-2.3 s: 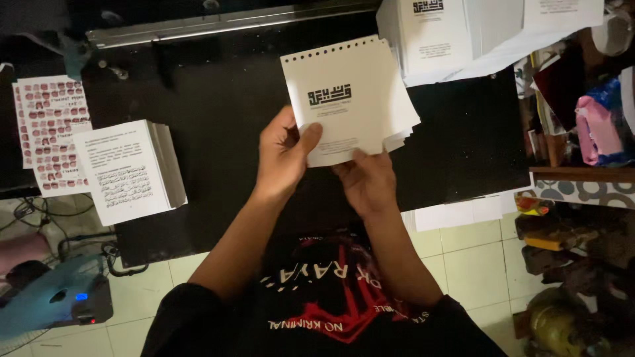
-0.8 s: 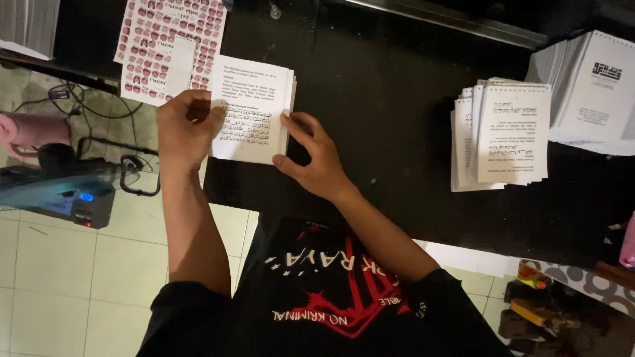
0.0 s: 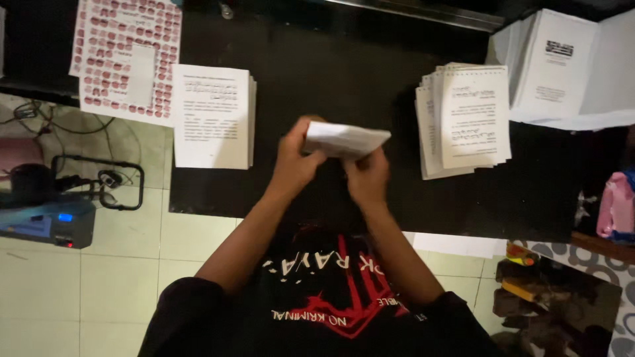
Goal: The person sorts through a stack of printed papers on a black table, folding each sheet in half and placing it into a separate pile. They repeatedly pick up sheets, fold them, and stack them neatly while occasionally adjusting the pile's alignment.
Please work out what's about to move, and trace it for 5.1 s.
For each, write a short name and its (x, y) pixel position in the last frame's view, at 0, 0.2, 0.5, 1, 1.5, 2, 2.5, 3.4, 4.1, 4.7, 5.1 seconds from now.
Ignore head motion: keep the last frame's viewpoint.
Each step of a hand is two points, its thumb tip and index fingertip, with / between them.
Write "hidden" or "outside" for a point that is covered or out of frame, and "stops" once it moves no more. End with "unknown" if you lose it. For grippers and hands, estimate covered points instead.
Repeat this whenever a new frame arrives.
bundle of printed text pages: (345, 140) (351, 151) (352, 154) (336, 118) (336, 78) (299, 37) (301, 26) (301, 27) (408, 111) (497, 124) (481, 117)
left hand: (324, 158)/(328, 132) (338, 156)/(335, 152) (338, 161)/(334, 156) (328, 144)/(323, 129) (321, 153)/(318, 148) (325, 191)/(320, 178) (325, 198)/(314, 185) (327, 194)/(318, 183) (363, 146)/(360, 139) (448, 176)/(448, 176) (381, 149)/(384, 153)
right hand: (346, 162)/(355, 145) (349, 166)/(354, 156) (352, 163)/(355, 157) (351, 165)/(374, 132) (351, 126)/(374, 99) (313, 80)/(333, 52) (310, 63)/(332, 36) (311, 63)/(327, 31) (407, 164)/(436, 143) (508, 190)/(525, 172) (452, 175)/(477, 150)

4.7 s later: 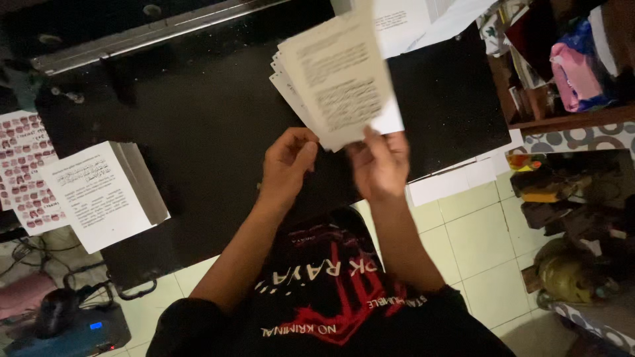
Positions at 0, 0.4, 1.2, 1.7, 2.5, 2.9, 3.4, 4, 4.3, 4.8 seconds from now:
bundle of printed text pages: (96, 195) (96, 195) (92, 197) (89, 199) (216, 158) (229, 161) (202, 137) (186, 117) (156, 92) (141, 77)
left hand: (314, 148)/(317, 148) (228, 158)/(242, 158) (55, 228)/(45, 217) (65, 226)/(48, 214) (171, 184)/(165, 174) (202, 172)/(197, 172) (191, 170)/(181, 159) (189, 173)/(188, 168) (232, 217)/(225, 206) (238, 224)/(226, 215)
right hand: (369, 135)/(375, 111) (319, 145)/(322, 113) (124, 261)/(114, 202) (126, 245)/(115, 201) (218, 169)/(215, 153) (229, 168)/(226, 164) (233, 168)/(237, 137) (226, 149)/(233, 119) (189, 123)/(194, 96) (170, 104)/(174, 76)

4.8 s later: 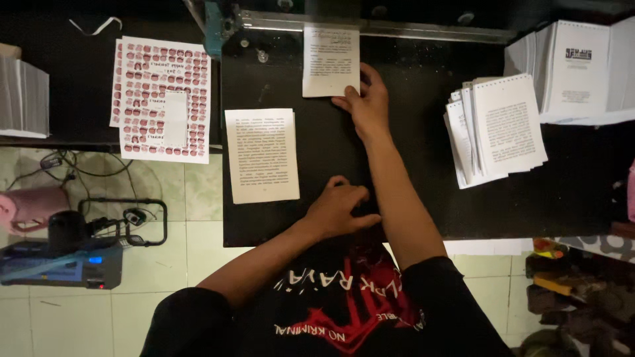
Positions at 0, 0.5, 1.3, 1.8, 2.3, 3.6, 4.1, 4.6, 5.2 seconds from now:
bundle of printed text pages: (331, 60) (331, 61) (342, 70) (415, 132) (473, 143) (512, 122) stops
bundle of printed text pages: (262, 156) (262, 156) (262, 156) (262, 156) (262, 156) (262, 151) (263, 148) (392, 148) (393, 163)
left hand: (379, 225)/(365, 212) (378, 226)/(366, 213) (372, 207)/(361, 199) (426, 165)/(424, 154) (491, 171)/(488, 157) (237, 161)/(230, 151) (233, 163)/(230, 153) (380, 167)/(379, 152) (384, 167)/(378, 166)
right hand: (348, 94)/(360, 70) (349, 96)/(357, 72) (365, 113)/(378, 91) (455, 184)/(469, 158) (521, 195)/(521, 168) (294, 200)/(299, 157) (319, 175)/(337, 131) (388, 175)/(400, 156) (394, 174)/(397, 167)

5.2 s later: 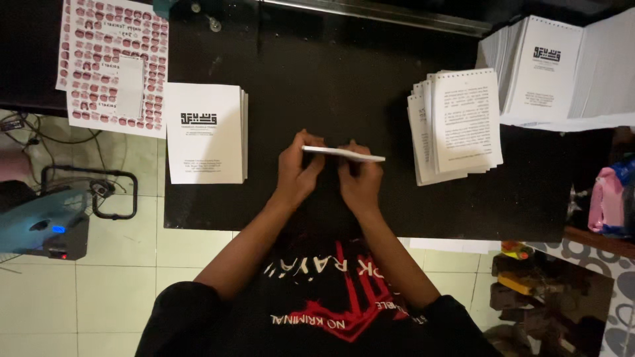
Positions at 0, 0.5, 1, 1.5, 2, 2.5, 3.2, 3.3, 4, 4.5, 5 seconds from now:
bundle of printed text pages: (343, 154) (324, 118) (318, 119) (291, 61) (294, 39) (294, 40) (301, 58) (313, 78) (415, 140) (502, 118) (475, 120)
left hand: (327, 157)/(322, 155) (312, 153)/(308, 138) (302, 154)/(301, 140) (310, 200)/(303, 185) (307, 206)/(298, 195) (307, 208)/(302, 194) (305, 186)/(298, 178) (292, 175)/(288, 166) (407, 172)/(413, 162) (368, 154)/(371, 140) (189, 136)/(149, 117)
right hand: (342, 165)/(344, 158) (343, 168)/(365, 140) (335, 163)/(355, 134) (300, 101)/(321, 78) (298, 73)/(316, 50) (299, 75)/(315, 51) (311, 101)/(331, 76) (323, 124)/(345, 97) (432, 197)/(441, 167) (497, 176)/(506, 159) (318, 192)/(324, 156)

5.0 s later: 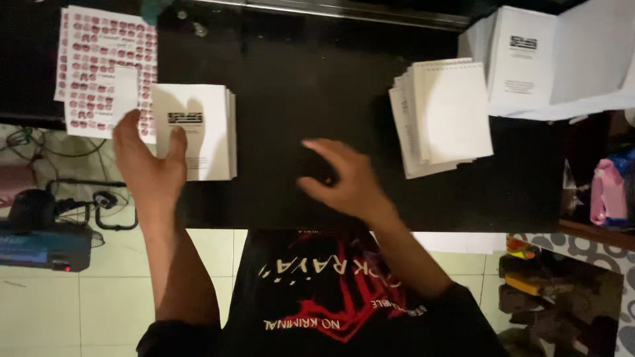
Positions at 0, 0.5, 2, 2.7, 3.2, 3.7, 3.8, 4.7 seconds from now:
bundle of pages with logo cover: (192, 132) (192, 133) (208, 145) (118, 135) (302, 162) (332, 160) (331, 161) (305, 82)
left hand: (176, 133)/(136, 116) (158, 149)/(151, 138) (169, 153)/(170, 132) (96, 163)/(82, 145) (246, 172)/(253, 158) (318, 168)/(311, 163) (317, 167)/(313, 162) (297, 163)/(290, 154)
right hand: (303, 185)/(307, 149) (209, 204)/(224, 147) (235, 170)/(229, 156) (212, 151)/(212, 144) (297, 179)/(310, 133) (332, 167)/(333, 164) (333, 170)/(334, 165) (320, 121)/(337, 94)

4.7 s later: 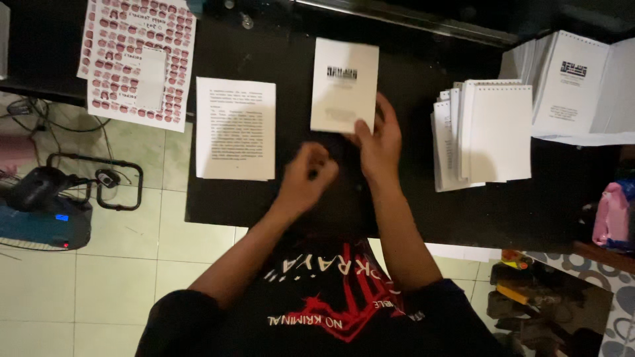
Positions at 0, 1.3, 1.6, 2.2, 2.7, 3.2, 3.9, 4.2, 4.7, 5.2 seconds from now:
bundle of pages with logo cover: (344, 86) (324, 41) (322, 39) (367, 155) (505, 151) (499, 132) stops
bundle of printed text pages: (235, 128) (235, 128) (235, 128) (235, 128) (235, 128) (235, 128) (232, 126) (228, 125) (219, 126) (353, 138)
left hand: (335, 170)/(326, 160) (339, 214)/(331, 198) (340, 209)/(333, 195) (358, 190)/(356, 176) (426, 184)/(430, 180) (266, 139)/(263, 140) (201, 138)/(195, 125) (192, 137)/(188, 123) (178, 142)/(173, 131) (336, 158)/(335, 142)
right hand: (360, 129)/(379, 103) (330, 72)/(347, 45) (330, 72)/(347, 44) (388, 192)/(401, 175) (516, 230)/(542, 225) (434, 195)/(442, 179) (250, 185)/(267, 137) (246, 183)/(257, 139) (259, 172)/(280, 124) (351, 165)/(359, 148)

